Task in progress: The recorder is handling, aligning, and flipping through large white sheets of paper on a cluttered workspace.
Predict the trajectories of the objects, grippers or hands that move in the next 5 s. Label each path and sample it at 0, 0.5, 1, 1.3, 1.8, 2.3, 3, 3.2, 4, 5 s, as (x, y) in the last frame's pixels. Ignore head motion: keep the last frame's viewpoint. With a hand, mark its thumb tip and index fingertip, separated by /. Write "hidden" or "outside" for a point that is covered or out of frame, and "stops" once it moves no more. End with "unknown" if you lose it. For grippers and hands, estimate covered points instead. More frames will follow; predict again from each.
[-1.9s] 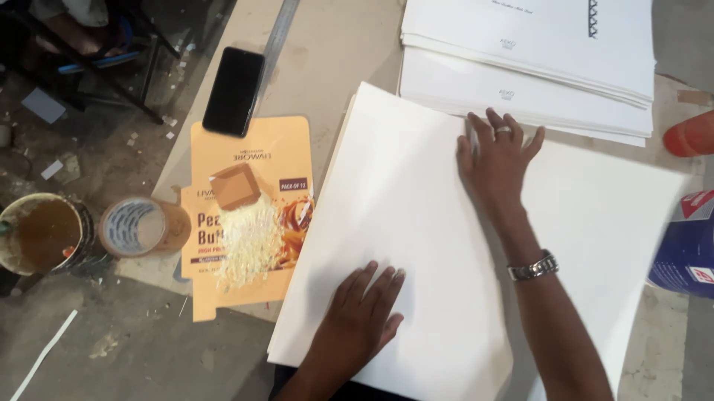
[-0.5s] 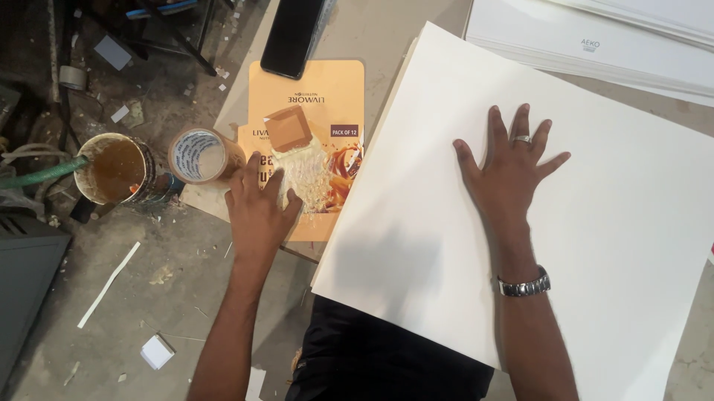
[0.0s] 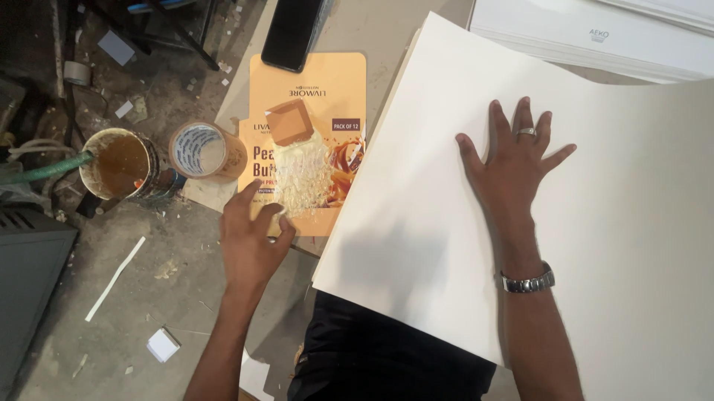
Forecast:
left hand: (282, 220)/(277, 208) (346, 126)/(362, 100) (403, 33)/(414, 14) (406, 29)/(419, 15) (400, 28)/(417, 11) (394, 44)/(406, 40) (384, 74)/(397, 69) (370, 119)/(385, 111) (302, 303)/(316, 299) (400, 53)/(418, 30)

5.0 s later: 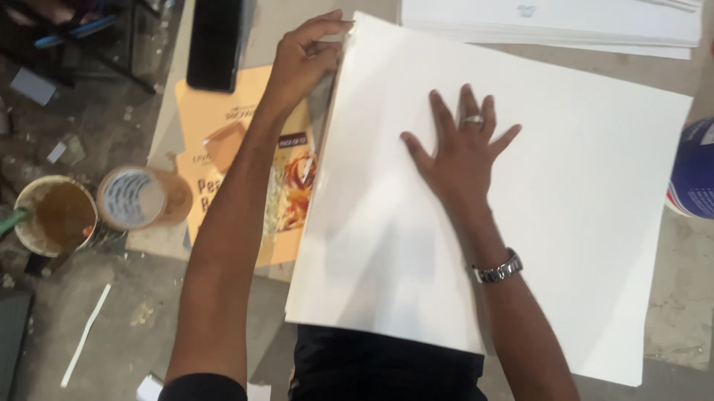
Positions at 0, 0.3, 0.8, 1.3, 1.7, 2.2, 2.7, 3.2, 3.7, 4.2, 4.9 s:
large white paper sheet: (491, 200) (491, 200) (491, 200) (491, 200) (498, 198) (493, 214) (527, 258) (628, 10) outside outside outside
left hand: (335, 52)/(349, 27) (339, 42)/(352, 24) (338, 62)/(350, 52) (311, 227)/(309, 225) (280, 355)/(288, 351) (365, 327)/(381, 283) (386, 309)/(406, 273) (405, 301)/(399, 264) (408, 305)/(402, 269) (407, 299)/(404, 264) (408, 296)/(402, 261)
right hand: (405, 138)/(436, 96) (405, 138)/(437, 96) (407, 137)/(437, 95) (409, 139)/(440, 98) (421, 141)/(452, 106) (459, 223)/(473, 172) (450, 344)/(447, 288) (523, 52)/(516, 29) (470, 20)/outside (455, 35)/(431, 18) (441, 3)/outside

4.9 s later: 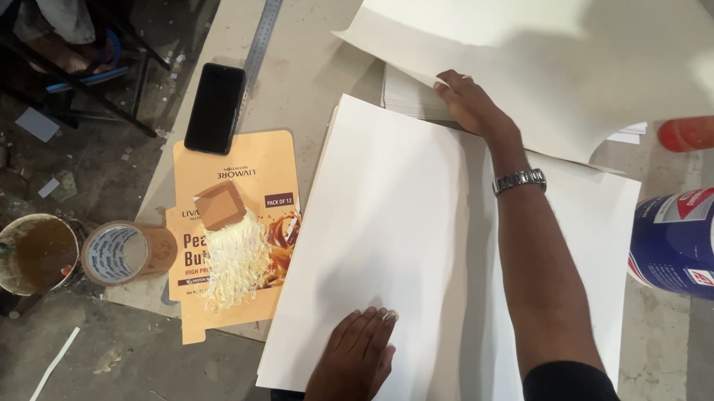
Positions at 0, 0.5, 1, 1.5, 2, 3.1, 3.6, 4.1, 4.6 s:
large white paper sheet: (535, 56) (515, 69) (515, 69) (515, 69) (515, 69) hidden hidden hidden hidden
left hand: (390, 351)/(387, 315) (391, 352)/(389, 314) (388, 351)/(381, 310) (228, 306)/(214, 286) (219, 306)/(194, 289) (218, 314)/(238, 294) (225, 319)/(244, 289) (219, 307)/(226, 270) (248, 255)/(232, 227)
right hand: (439, 84)/(441, 79) (428, 103)/(426, 87) (413, 216)/(416, 196) (414, 215)/(422, 195) (415, 216)/(424, 201) (422, 220)/(428, 204) (422, 221)/(428, 204) (416, 222)/(429, 202) (408, 222)/(433, 191)

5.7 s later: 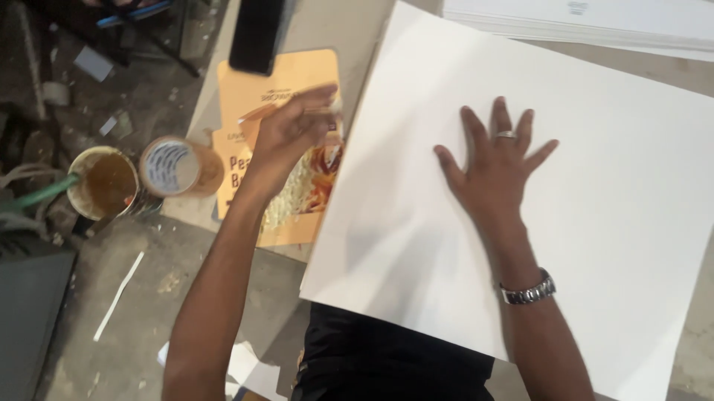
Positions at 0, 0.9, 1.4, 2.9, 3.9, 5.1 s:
left hand: (325, 133)/(334, 102) (382, 20)/(389, 7) (377, 20)/(391, 5) (330, 198)/(344, 196) (301, 311)/(309, 312) (378, 17)/(377, 12)

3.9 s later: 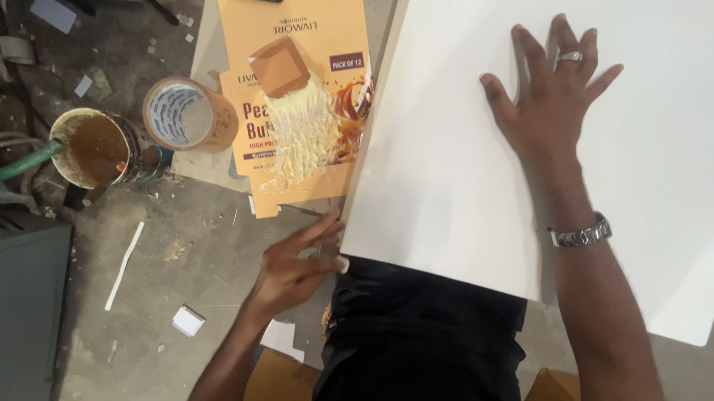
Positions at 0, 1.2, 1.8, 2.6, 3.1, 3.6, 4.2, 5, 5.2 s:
large white paper sheet: (552, 134) (552, 134) (552, 134) (552, 134) (546, 145) (553, 143) (556, 145) outside outside
large white paper sheet: hidden hidden hidden hidden hidden hidden hidden (570, 29) (589, 36)
left hand: (334, 257)/(345, 257) outside (391, 112)/(387, 58) (429, 299)/(465, 265) (419, 275)/(454, 222) (432, 269)/(462, 229) (422, 286)/(459, 224) (461, 253)/(472, 210) (437, 170)/(472, 119)
right hand: (484, 80)/(520, 33) (484, 77)/(517, 30) (486, 78)/(520, 30) (476, 179)/(495, 143) (450, 308)/(464, 226) (452, 294)/(468, 230) (453, 298)/(468, 230) outside outside

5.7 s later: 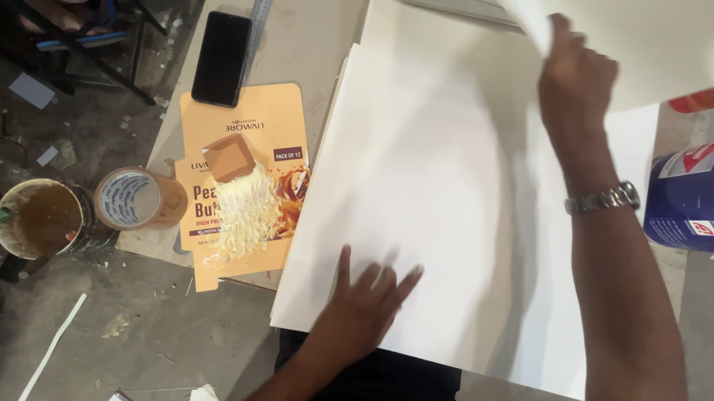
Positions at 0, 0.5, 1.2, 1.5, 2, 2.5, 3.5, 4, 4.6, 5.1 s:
large white paper sheet: (614, 33) (533, 23) (527, 19) stops
large white paper sheet: (474, 189) (462, 225) (472, 225) (468, 225) (447, 222) (457, 226) (455, 224) (463, 224) (461, 230) (461, 230)
left hand: (395, 309)/(415, 267) (386, 359)/(392, 326) (367, 348)/(372, 327) (356, 346)/(363, 319) (314, 344)/(307, 298) (266, 340)/(296, 283) (279, 324)/(298, 264) (281, 322)/(299, 266) (261, 221)/(248, 194) (258, 225)/(251, 214)
right hand: (563, 46)/(567, 24) (485, 46)/(499, 45) (482, 83)/(486, 88) (513, 123)/(543, 106) (549, 153)/(602, 136) (562, 148)/(604, 128) (570, 143)/(555, 119) (426, 157)/(471, 130) (431, 159)/(448, 137) (436, 161)/(433, 142)

